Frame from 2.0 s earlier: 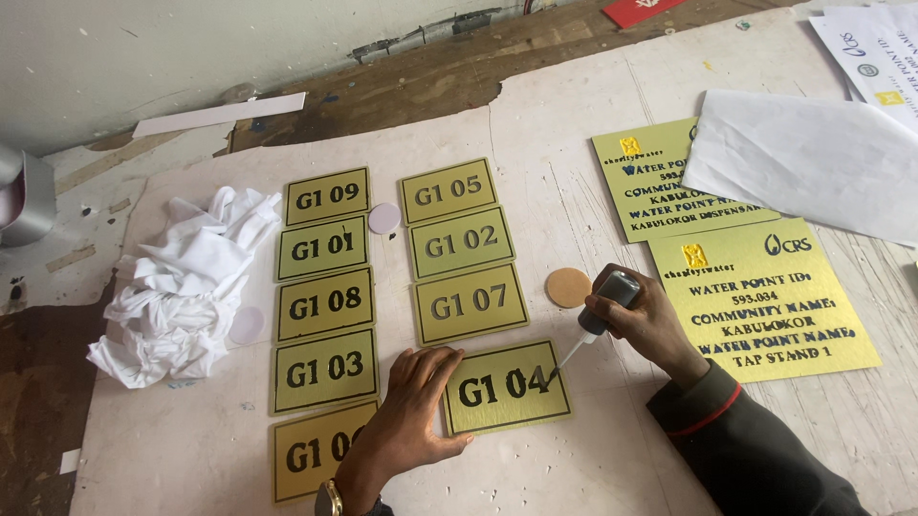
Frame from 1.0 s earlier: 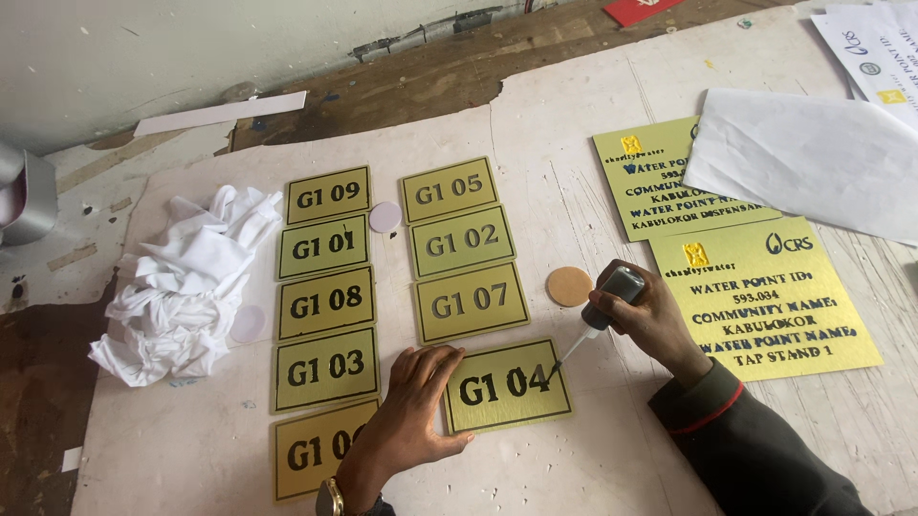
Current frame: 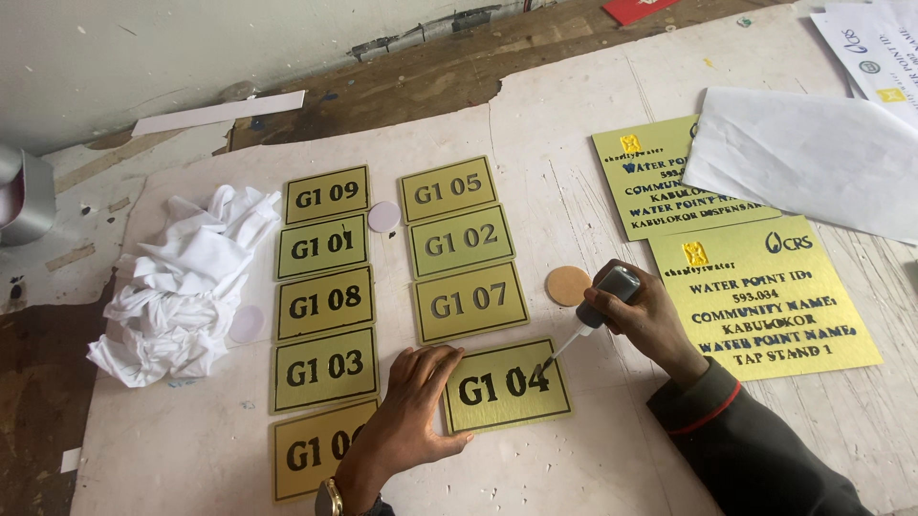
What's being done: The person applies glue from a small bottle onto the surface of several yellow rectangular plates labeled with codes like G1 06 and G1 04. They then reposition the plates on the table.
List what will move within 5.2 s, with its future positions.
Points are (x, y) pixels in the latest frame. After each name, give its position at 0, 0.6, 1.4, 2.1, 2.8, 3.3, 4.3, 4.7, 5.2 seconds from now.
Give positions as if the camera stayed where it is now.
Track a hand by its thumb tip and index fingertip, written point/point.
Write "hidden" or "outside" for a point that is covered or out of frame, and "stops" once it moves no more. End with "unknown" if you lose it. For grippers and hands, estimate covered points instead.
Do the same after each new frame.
right hand: (586, 291)/(600, 304) (587, 291)/(601, 302) (588, 289)/(600, 301) (589, 288)/(601, 299) (592, 297)/(604, 302) (593, 310)/(605, 310) (591, 302)/(604, 306) stops

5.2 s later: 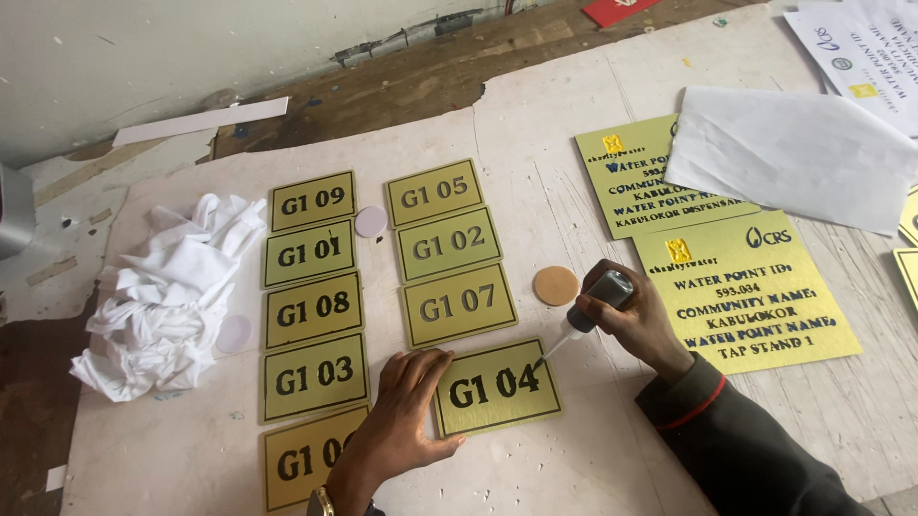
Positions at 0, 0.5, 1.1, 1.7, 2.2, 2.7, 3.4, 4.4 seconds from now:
small dark glue bottle with white nozzle: (598, 301) (599, 299) (604, 292) (598, 289) (593, 301) (590, 329) (517, 295) (547, 270)
left hand: (465, 440)/(453, 358) (466, 440)/(453, 358) (465, 439)/(454, 358) (466, 440)/(455, 359) (473, 459)/(458, 380) (471, 461)/(449, 377) (466, 383)/(411, 321) (474, 378)/(429, 320)
right hand: (577, 299)/(590, 302) (577, 296)/(590, 302) (585, 287)/(595, 293) (592, 272)/(591, 284) (601, 281)/(587, 309) (593, 343)/(587, 322) (513, 309)/(494, 292) (526, 281)/(528, 272)

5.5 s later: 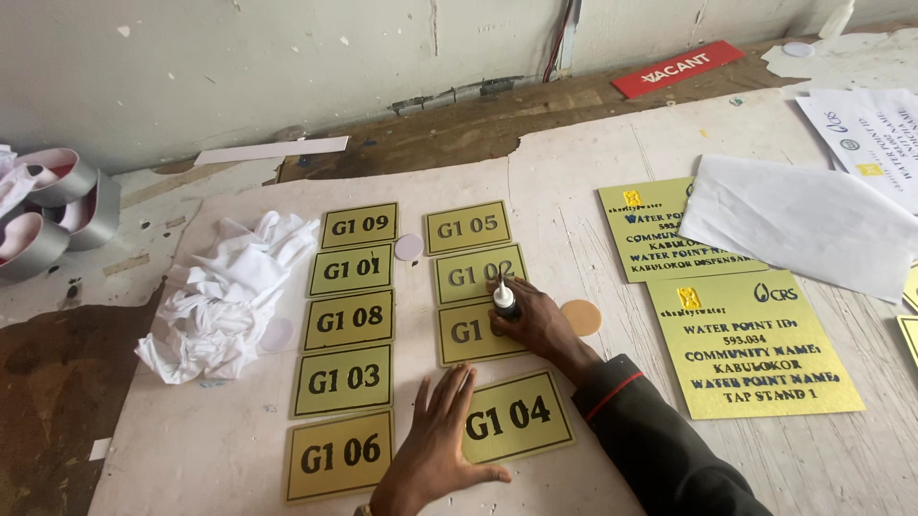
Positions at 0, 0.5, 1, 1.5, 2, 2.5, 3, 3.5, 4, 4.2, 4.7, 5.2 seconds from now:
small dark glue bottle with white nozzle: (506, 304) (553, 318) (590, 344) (599, 359) (597, 374) (542, 400) (520, 278) (498, 259) (509, 263) (504, 264) stops
yellow plate G1 04: (509, 419) (493, 438) (469, 468) (420, 412) (446, 302) (460, 228) (456, 196) (457, 188) (456, 191) (452, 192) stops
yellow plate G1 07: (486, 328) (527, 348) (554, 375) (561, 388) (564, 405) (531, 427) stops
yellow plate G1 02: (479, 275) (518, 287) (548, 309) (555, 319) (555, 333) (510, 350) (497, 357) stops
small tan disc: (579, 317) (609, 318) (625, 320) stops
left hand: (515, 480)/(472, 369) (480, 487)/(465, 403) outside/(446, 431) (399, 466)/(383, 404) (433, 345)/(416, 283) (448, 268)/(433, 222) (443, 232)/(424, 201) (443, 220)/(427, 188) (440, 220)/(429, 189) (433, 223)/(424, 190) (433, 208)/(422, 180) (413, 266)/(411, 243)
right hand: (490, 313)/(488, 287) (537, 333)/(529, 302) (568, 365)/(561, 325) (577, 376)/(569, 336) (576, 393)/(566, 348) (529, 410)/(516, 365) (499, 282)/(500, 262) (484, 268)/(486, 246) (494, 269)/(498, 250) (491, 271)/(495, 251) stops

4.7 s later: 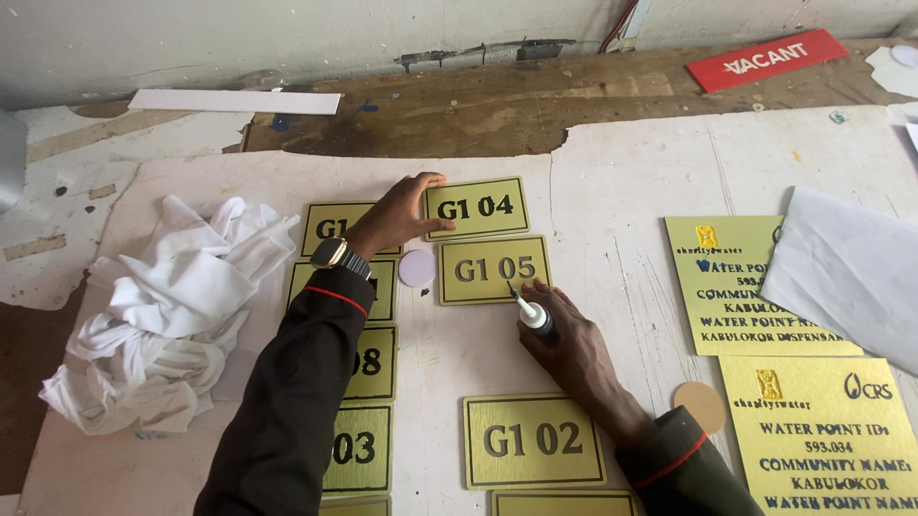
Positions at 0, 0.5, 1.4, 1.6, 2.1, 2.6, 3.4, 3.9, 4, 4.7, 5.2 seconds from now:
small dark glue bottle with white nozzle: (538, 320) (541, 322) (621, 306) (616, 305) (556, 313) (574, 392) (619, 448) (601, 447) (597, 445) (635, 418) (646, 437)
yellow plate G1 05: (495, 269) (495, 271) (498, 274) (498, 274) (490, 282) (503, 364) (505, 352) (509, 347) (506, 348) stops
small pale lilac disc: (417, 268) (423, 271) (600, 237) stops
left hand: (455, 225)/(441, 181) (421, 296)/(421, 263) (593, 257)/(594, 226) (578, 301)/(566, 263) (500, 320)/(454, 275) (516, 398)/(469, 341) (474, 449)/(477, 404) (470, 447)/(478, 402) (475, 452)/(473, 402) (511, 472)/(497, 413) (505, 475)/(506, 436)
right hand: (521, 327)/(525, 298) (522, 327)/(529, 297) (586, 297)/(588, 298) (577, 296)/(583, 295) (528, 319)/(536, 290) (560, 408)/(573, 411) (590, 455)/(588, 415) (568, 456)/(572, 405) (566, 455)/(565, 407) (605, 434)/(626, 414) (658, 432)/(635, 421)

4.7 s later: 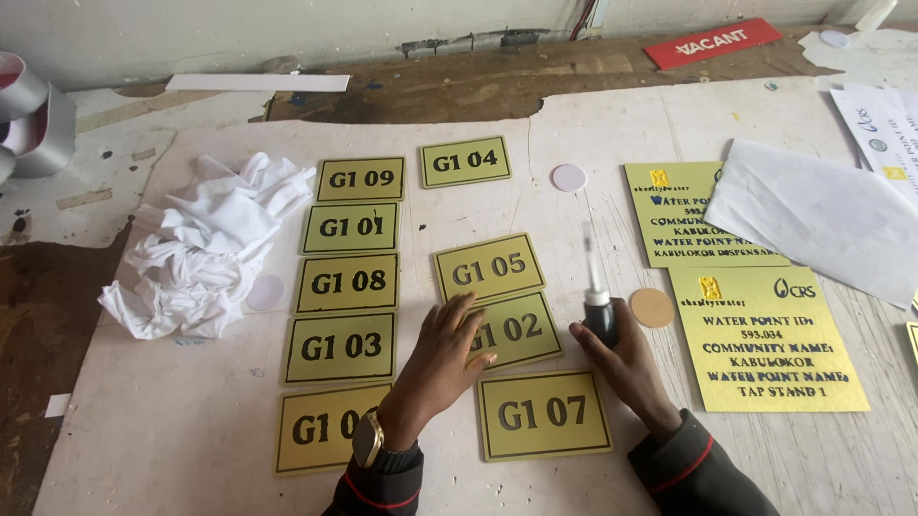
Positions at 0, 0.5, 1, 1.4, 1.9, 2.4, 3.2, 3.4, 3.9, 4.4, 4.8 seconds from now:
small dark glue bottle with white nozzle: (600, 315) (605, 317) (623, 327) (649, 414) (649, 436) (628, 446) (630, 451) (630, 452) (625, 450) (617, 450) (611, 451)
left hand: (495, 354)/(484, 313) (491, 367)/(491, 332) (476, 368)/(478, 320) (510, 364)/(499, 325) (491, 471)/(500, 364) (493, 472)/(492, 381) stops
right hand: (574, 327)/(593, 317) (613, 309)/(597, 308) (642, 325)/(612, 319) (668, 414)/(626, 401) (651, 435)/(636, 424) (622, 442)/(621, 439) (623, 451)/(625, 446) (623, 451)/(624, 444) (619, 447)/(619, 444) (612, 450)/(612, 443) (605, 453)/(608, 446)

